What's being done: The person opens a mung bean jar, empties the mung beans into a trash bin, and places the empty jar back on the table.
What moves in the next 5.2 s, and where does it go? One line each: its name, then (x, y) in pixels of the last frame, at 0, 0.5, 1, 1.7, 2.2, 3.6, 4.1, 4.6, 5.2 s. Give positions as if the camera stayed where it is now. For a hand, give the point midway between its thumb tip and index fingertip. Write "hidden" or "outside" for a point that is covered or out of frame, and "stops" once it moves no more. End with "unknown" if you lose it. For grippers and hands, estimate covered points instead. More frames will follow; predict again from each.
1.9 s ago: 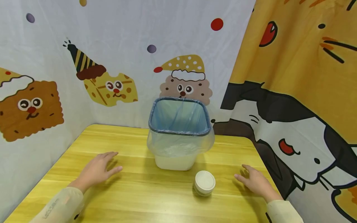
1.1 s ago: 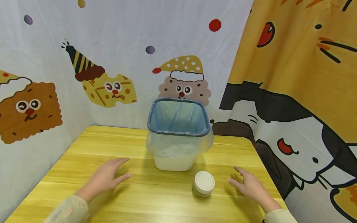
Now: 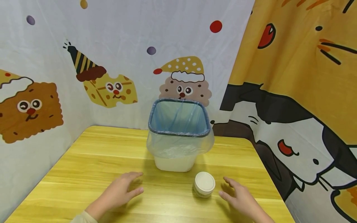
clear jar of mung beans: (204, 188) (204, 188) (204, 188) (205, 187) (204, 188) (207, 188) (212, 185) (212, 186) (208, 189)
white round jar lid: (205, 181) (205, 181) (205, 181) (205, 182) (205, 181) (209, 181) (214, 176) (215, 176) (209, 177)
left hand: (143, 182) (147, 186) (150, 188) (155, 193) (158, 195) (160, 195) (160, 196) (161, 194) (165, 187)
right hand: (222, 186) (216, 192) (211, 190) (205, 188) (204, 187) (206, 185) (212, 181) (211, 184) (207, 186)

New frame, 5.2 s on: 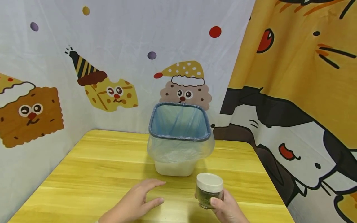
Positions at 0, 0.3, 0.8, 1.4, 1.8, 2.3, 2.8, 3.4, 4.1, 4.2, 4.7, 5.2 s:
clear jar of mung beans: (209, 193) (208, 194) (204, 193) (198, 192) (192, 195) (190, 197) (188, 200) (188, 198) (188, 196) (188, 196) (187, 193) (186, 193)
white round jar lid: (210, 181) (208, 182) (201, 181) (194, 181) (186, 186) (185, 189) (182, 192) (182, 190) (182, 189) (182, 189) (182, 187) (180, 187)
left hand: (166, 192) (167, 191) (170, 189) (177, 184) (184, 185) (187, 190) (189, 191) (189, 188) (190, 189) (190, 188) (189, 186) (188, 185)
right hand: (208, 191) (207, 190) (204, 190) (196, 189) (189, 193) (187, 196) (187, 200) (185, 199) (183, 194) (183, 194) (183, 190) (182, 190)

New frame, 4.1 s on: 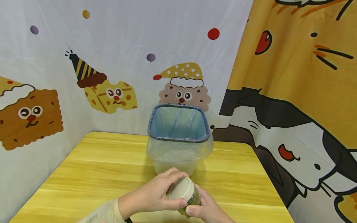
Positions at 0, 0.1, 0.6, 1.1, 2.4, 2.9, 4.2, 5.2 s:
clear jar of mung beans: (187, 198) (187, 198) (187, 195) (185, 195) (182, 191) (182, 189) (184, 187) (184, 186)
white round jar lid: (181, 190) (181, 190) (181, 188) (179, 188) (177, 184) (177, 182) (179, 180) (179, 179)
left hand: (189, 190) (189, 190) (188, 187) (187, 186) (182, 184) (182, 181) (183, 179) (182, 178)
right hand: (182, 196) (182, 196) (182, 192) (181, 192) (179, 190) (180, 186) (181, 186) (182, 182)

